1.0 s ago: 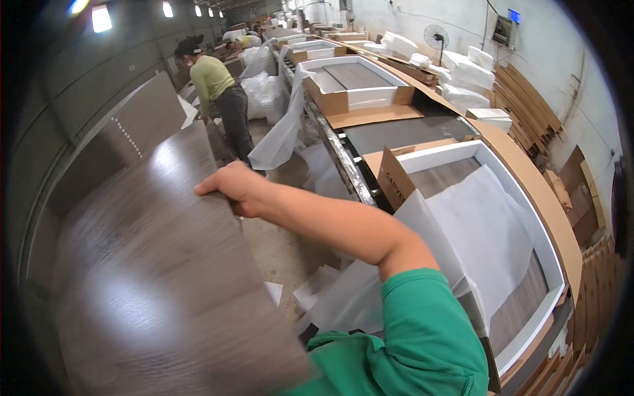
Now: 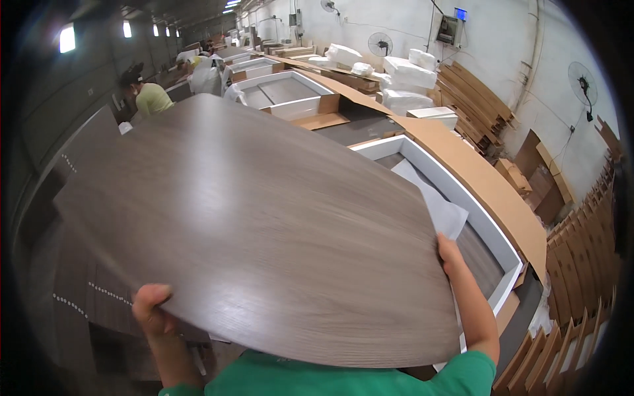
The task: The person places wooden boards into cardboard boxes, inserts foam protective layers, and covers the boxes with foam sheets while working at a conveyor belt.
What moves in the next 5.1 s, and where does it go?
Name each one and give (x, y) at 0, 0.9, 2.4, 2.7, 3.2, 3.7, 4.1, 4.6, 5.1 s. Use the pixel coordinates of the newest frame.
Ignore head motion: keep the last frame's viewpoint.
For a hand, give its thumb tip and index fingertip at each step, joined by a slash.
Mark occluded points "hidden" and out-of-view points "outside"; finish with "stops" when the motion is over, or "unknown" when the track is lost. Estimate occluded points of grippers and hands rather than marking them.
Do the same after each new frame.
grey-brown wooden board: (263, 233) (409, 226) (408, 233) (426, 233) stops
translucent white foam sheet: (436, 203) (436, 203) (334, 288) (338, 299) (335, 299) (343, 360) stops
left hand: (158, 289)/(162, 278) (359, 206)/(360, 200) (285, 291)/(282, 283) (284, 325)/(272, 296) (269, 290)/(272, 289) (246, 308)/(239, 303) (266, 373)/(265, 364) outside (327, 350)/(329, 345)
right hand: (440, 233)/(436, 243) (507, 305)/(502, 314) (420, 301)/(431, 287) (437, 314)/(437, 311) (368, 355)/(394, 356) (341, 366)/(341, 367) outside outside outside

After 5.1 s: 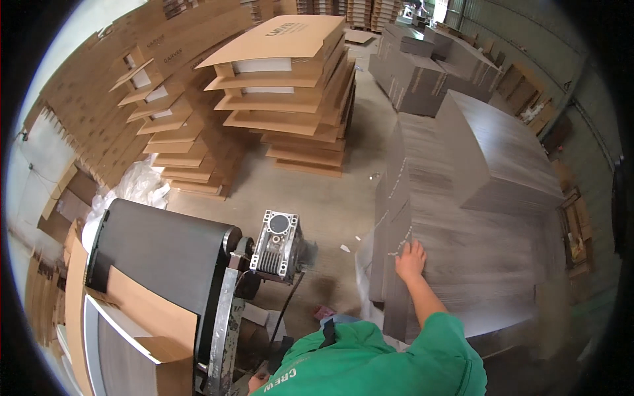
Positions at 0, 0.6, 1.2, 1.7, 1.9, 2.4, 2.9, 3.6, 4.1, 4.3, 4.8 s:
left hand: (269, 376)/(265, 376) (288, 381)/(285, 377) (300, 389)/(299, 388) (308, 382)/(296, 379) (308, 384)/(292, 386) (317, 389)/outside (318, 391)/(313, 394) (312, 386)/(317, 385) (318, 387)/(322, 388) stops

